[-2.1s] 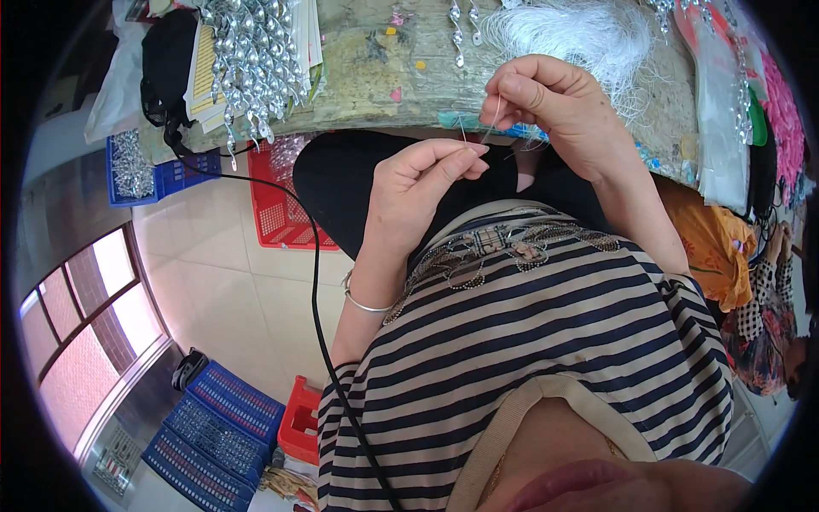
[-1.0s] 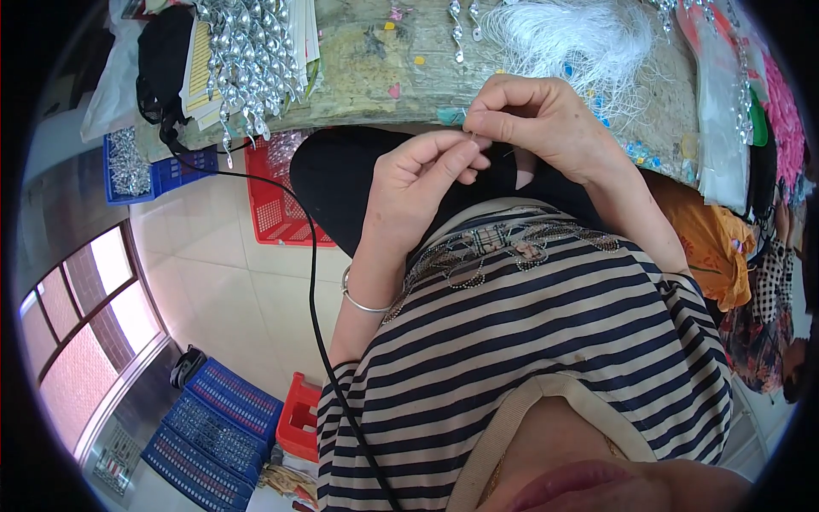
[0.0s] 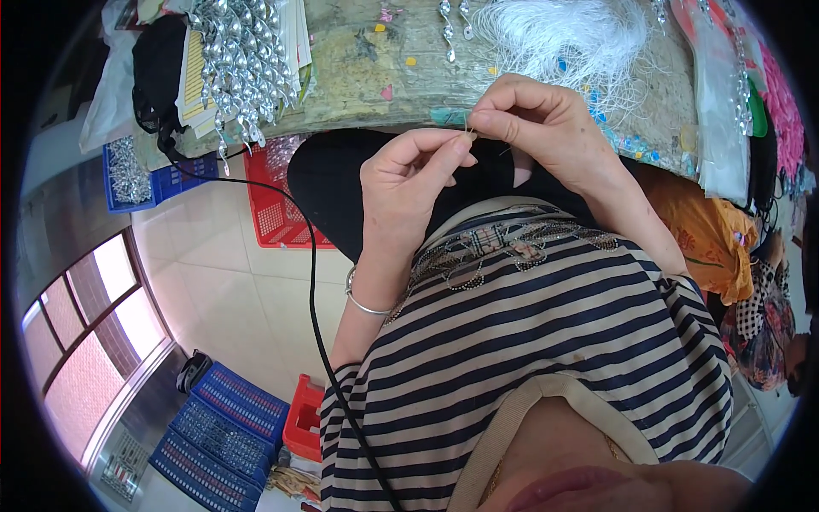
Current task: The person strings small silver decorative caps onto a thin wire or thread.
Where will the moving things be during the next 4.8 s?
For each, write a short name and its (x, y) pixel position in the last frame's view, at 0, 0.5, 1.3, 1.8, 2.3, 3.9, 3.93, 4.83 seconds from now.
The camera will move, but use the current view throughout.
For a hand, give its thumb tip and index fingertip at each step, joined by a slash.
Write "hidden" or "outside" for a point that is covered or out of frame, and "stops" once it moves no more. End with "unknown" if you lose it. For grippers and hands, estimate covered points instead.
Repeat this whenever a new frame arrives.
silver spiral ornament: hidden hidden hidden hidden hidden (446, 221) (448, 219) (444, 267)
thin silver thread: (470, 131) (471, 135) (468, 126) (467, 128) (468, 130) hidden hidden (454, 247)
left hand: (461, 146)/(464, 136) (467, 155)/(470, 144) (454, 142)/(456, 126) (454, 142)/(458, 129) (458, 142)/(461, 132) (463, 193)/(463, 192) (465, 193)/(465, 193) (445, 252)/(445, 250)
right hand: (481, 120)/(471, 118) (477, 115)/(470, 121) (500, 101)/(475, 107) (483, 141)/(467, 123) (483, 136)/(472, 127) (480, 187)/(480, 184) (479, 186)/(478, 183) (475, 137)/(480, 132)

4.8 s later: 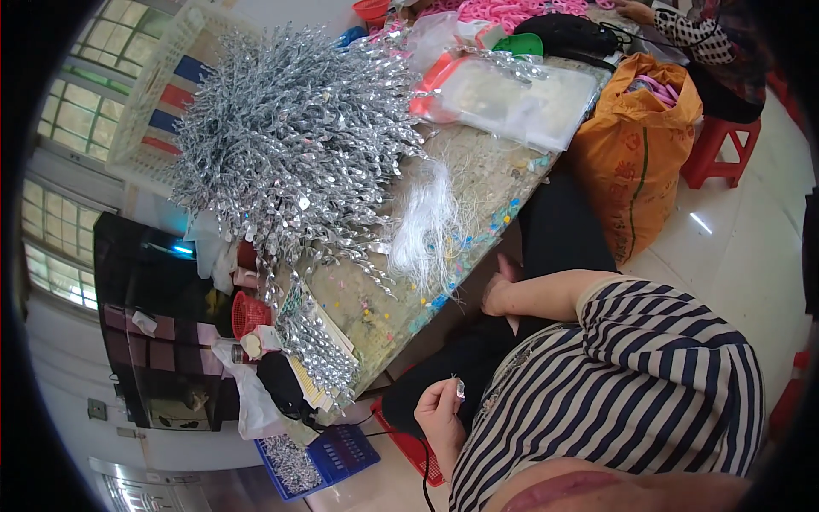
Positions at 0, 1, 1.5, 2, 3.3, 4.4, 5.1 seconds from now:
silver spiral ornament: (459, 390) (460, 358) hidden hidden hidden (399, 401) (403, 406)
thin silver thread: (454, 376) (458, 344) (471, 312) (469, 323) (459, 318) (422, 316) (429, 312)
left hand: (450, 382)/(451, 381) (452, 350)/(453, 348) (466, 317)/(468, 316) (466, 328)/(468, 327) (454, 328)/(455, 327) (420, 326)/(423, 322) (424, 334)/(425, 330)
right hand: (484, 311)/(490, 304) (507, 309)/(510, 307) (522, 322)/(512, 320) (520, 313)/(512, 311) (501, 309)/(508, 306) (425, 315)/(414, 313) (432, 289)/(438, 293)

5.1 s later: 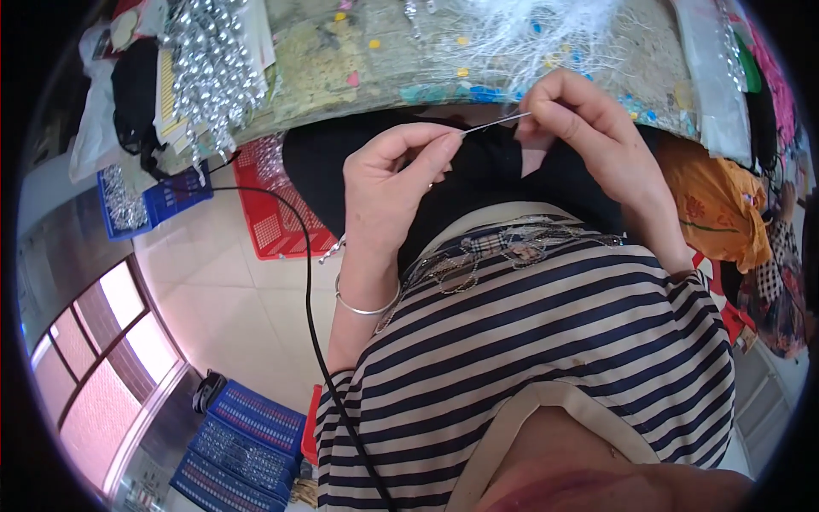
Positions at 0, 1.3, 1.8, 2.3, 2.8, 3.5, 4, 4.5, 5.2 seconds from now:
silver spiral ornament: (335, 248) (348, 242) (351, 245) (356, 231) (359, 262) hidden hidden hidden (355, 269)
thin silver thread: (494, 123) (469, 131) (465, 126) (466, 127) hidden hidden hidden hidden (466, 156)
left hand: (450, 143)/(451, 134) (468, 147)/(467, 148) (461, 142)/(465, 139) (460, 144)/(460, 137) (459, 148)/(459, 143) (447, 144)/(451, 148) (459, 147)/(461, 158) (477, 171)/(475, 170) (460, 174)/(463, 162)
right hand: (543, 106)/(536, 114) (478, 125)/(478, 128) (497, 128)/(487, 121) (489, 140)/(490, 129) (481, 147)/(490, 140) (468, 146)/(467, 142) (481, 158)/(483, 150) (495, 161)/(491, 160) (476, 160)/(461, 151)

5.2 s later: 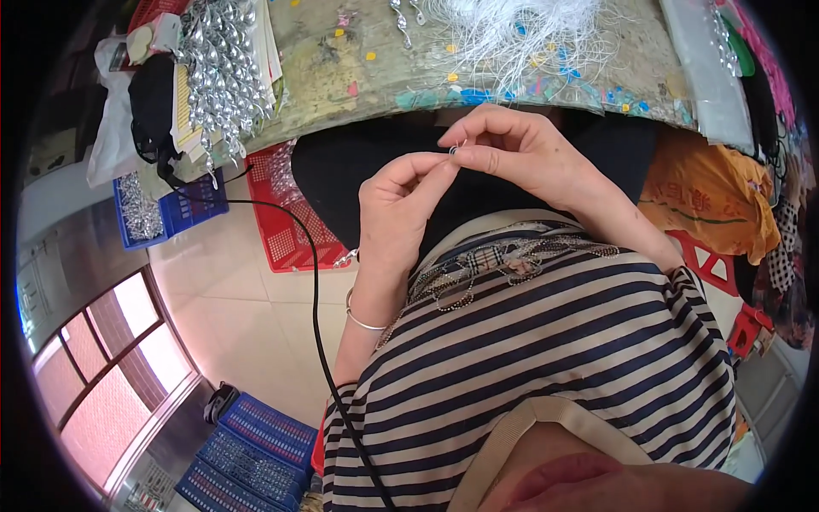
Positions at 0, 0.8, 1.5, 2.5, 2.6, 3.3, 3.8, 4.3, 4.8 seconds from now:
silver spiral ornament: (349, 257) (319, 267) (423, 225) (166, 68) (167, 55) (152, 115) (152, 115) (154, 112) (166, 158)
thin silver thread: (454, 150) (451, 159) (499, 122) hidden hidden hidden hidden hidden hidden
silver spiral ornament: (416, 9) (416, 9) (416, 9) (416, 9) (416, 9) (416, 9) outside outside outside
left hand: (450, 167)/(453, 157) (433, 191)/(442, 187) (421, 237)/(430, 228) (185, 93)/(172, 77) (176, 87)/(164, 72) (236, 117)/(234, 93) (252, 129)/(230, 109) (189, 111)/(177, 73) (190, 90)/(185, 83)
right hand: (463, 152)/(450, 146) (473, 85)/(478, 98) (542, 26)/(541, 42) (485, 128)/(469, 121) (486, 123)/(471, 117) outside outside (466, 11)/outside (472, 32)/(456, 8)

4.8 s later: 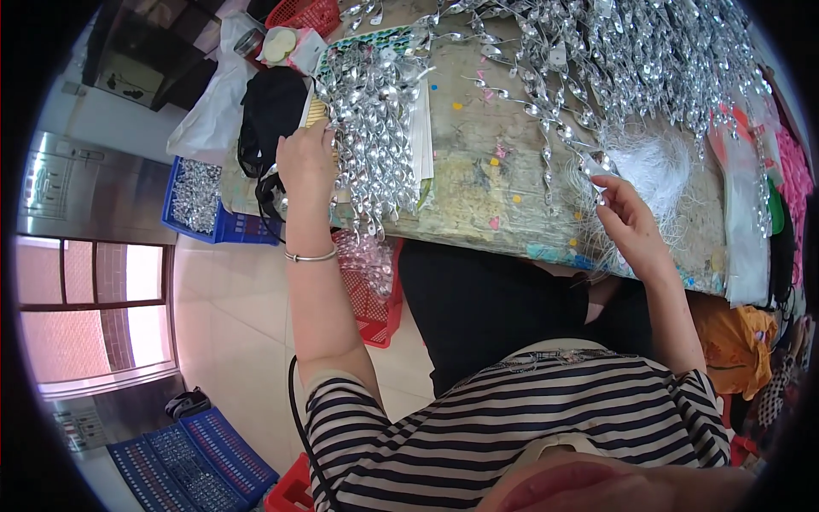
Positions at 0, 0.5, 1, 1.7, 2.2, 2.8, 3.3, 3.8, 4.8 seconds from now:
silver spiral ornament: (567, 136) (572, 149) (612, 191) (631, 203) (556, 232) (497, 268) (506, 305) (503, 304) (505, 298)
left hand: (330, 136)/(326, 125) (342, 119)/(326, 122) (407, 124)/(382, 103) (544, 214)/(541, 195) (517, 176)/(513, 155) (510, 273)/(505, 249) (515, 310)/(519, 301) (515, 308)/(518, 302) (504, 301)/(514, 296)
right hand: (601, 212)/(593, 183) (604, 221)/(595, 193) (631, 217)/(614, 198) (651, 240)/(631, 217) (598, 296)/(580, 272) (621, 258)/(611, 248) (605, 265)/(605, 254) (589, 295)/(579, 286) (777, 243)/(774, 227)

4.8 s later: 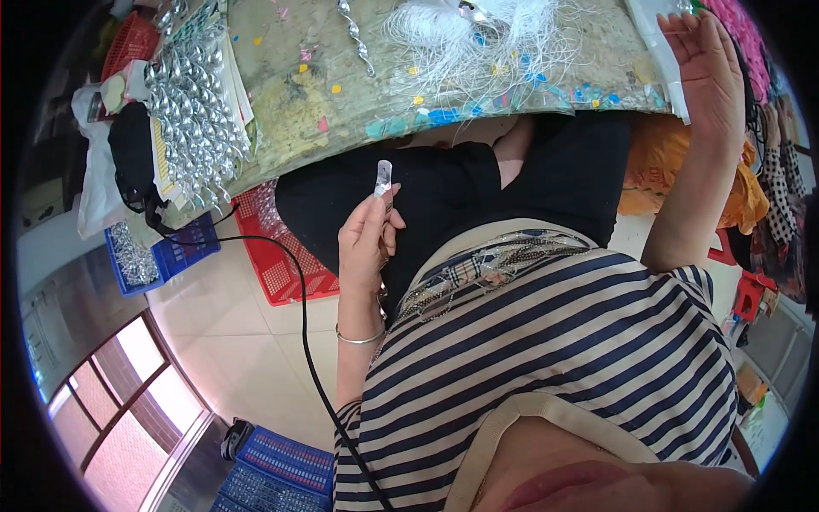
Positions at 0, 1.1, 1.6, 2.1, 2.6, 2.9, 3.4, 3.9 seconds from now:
silver spiral ornament: (383, 195) (396, 175) (401, 179) (413, 180) (417, 188) (414, 204) (415, 222) (395, 221)
thin silver thread: hidden (414, 149) (414, 148) (412, 137) (431, 146) (434, 168) (438, 195) (422, 192)
left hand: (379, 199)/(395, 189) (416, 190)/(393, 140) (421, 197)/(401, 146) (427, 203)/(414, 147) (426, 210)/(422, 151) (424, 220)/(423, 169) (424, 239)/(426, 195) (393, 211)/(399, 198)
right hand: (715, 28)/(701, 10) (430, 152)/(411, 117) (429, 153)/(409, 110) (430, 142)/(408, 102) (434, 156)/(412, 122) (440, 160)/(426, 150) (419, 170)/(417, 180) (449, 172)/(442, 166)

